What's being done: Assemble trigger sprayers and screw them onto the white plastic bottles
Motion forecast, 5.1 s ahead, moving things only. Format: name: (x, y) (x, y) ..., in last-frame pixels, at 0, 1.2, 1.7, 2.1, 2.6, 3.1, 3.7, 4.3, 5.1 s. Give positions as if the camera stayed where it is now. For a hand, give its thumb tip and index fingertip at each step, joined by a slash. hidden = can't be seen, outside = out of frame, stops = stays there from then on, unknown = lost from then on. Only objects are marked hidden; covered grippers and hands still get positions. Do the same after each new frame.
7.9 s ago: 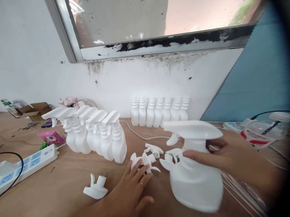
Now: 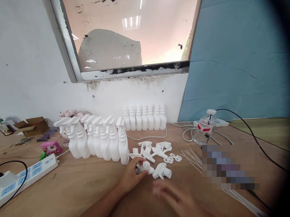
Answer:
white trigger sprayer head: (144, 167) (147, 175) (147, 173) (149, 177) (150, 177) (151, 176) (151, 176) (152, 174) (151, 173)
left hand: (147, 172)/(146, 162) (151, 182)/(151, 171) (151, 181)/(150, 172) (153, 184)/(156, 176) (152, 184)/(156, 175) (154, 183)/(155, 177) (153, 183)/(155, 175) (150, 182)/(151, 172) (149, 180)/(150, 171)

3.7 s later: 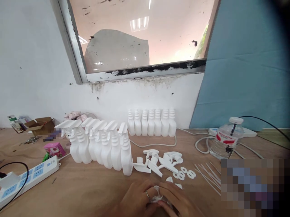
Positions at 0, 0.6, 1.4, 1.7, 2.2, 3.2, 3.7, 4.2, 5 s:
white trigger sprayer head: (157, 197) (157, 193) (156, 192) stops
thin white dip tube: hidden hidden hidden hidden hidden (245, 191) (232, 174) (178, 176) (157, 163)
left hand: (159, 206)/(161, 195) (155, 203)/(157, 190) (154, 200)/(156, 189) (154, 201)/(156, 190) (154, 200)/(156, 189) (155, 202)/(156, 189) (155, 198)/(155, 185) (157, 201)/(158, 185) (156, 200)/(157, 185)
right hand: (161, 202)/(156, 191) (172, 196)/(162, 182) (185, 176)/(180, 175) (184, 176)/(180, 176) (205, 168)/(208, 171) (222, 150)/(219, 148) (210, 152)/(202, 149) (160, 187)/(156, 191) (156, 181)/(156, 188)

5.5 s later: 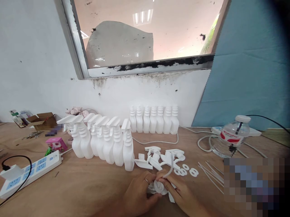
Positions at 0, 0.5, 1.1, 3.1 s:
white trigger sprayer head: (158, 187) (157, 187) (158, 187) (218, 171)
thin white dip tube: (171, 167) (169, 163) (151, 159) hidden
left hand: (159, 196)/(160, 183) (159, 196)/(160, 183) (160, 197)/(163, 182) (140, 127)/(135, 123)
right hand: (160, 179)/(158, 184) (161, 178)/(159, 184) (159, 179)/(160, 187) (222, 174)/(216, 163)

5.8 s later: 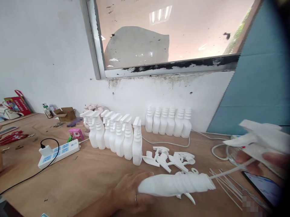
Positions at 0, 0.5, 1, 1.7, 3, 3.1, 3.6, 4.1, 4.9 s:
white trigger sprayer head: hidden (213, 155) (197, 151) (178, 151) (178, 162) (178, 163) (178, 163) (177, 163) (177, 166)
white plastic bottle: (174, 184) (167, 177) (169, 182) (173, 193) (172, 197) (172, 198) (171, 198) (169, 195) (170, 200)
left hand: (148, 202)/(156, 195) (144, 199)/(156, 196) (152, 205)/(155, 196) (147, 163)/(150, 167) (184, 165)/(184, 156) (184, 166)/(184, 156) (184, 167)/(182, 157) (183, 169)/(182, 158) (184, 173)/(182, 159)

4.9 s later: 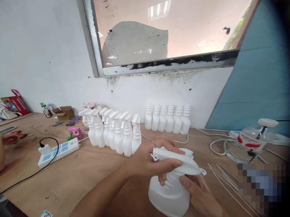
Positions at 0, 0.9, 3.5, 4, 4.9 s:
white trigger sprayer head: (176, 162) (182, 165) (70, 125) stops
white trigger sprayer head: (190, 188) (190, 188) (190, 188) (190, 188) (174, 182)
white plastic bottle: (169, 195) (174, 197) (82, 147) stops
left hand: (182, 168)/(181, 155) (178, 163)/(180, 152) (72, 126)/(64, 124) (144, 177)/(149, 169) (173, 189)/(171, 186)
right hand: (178, 174)/(163, 157) (173, 183)/(166, 178) outside/(148, 200) (177, 203)/(164, 195) (189, 172)/(187, 170)

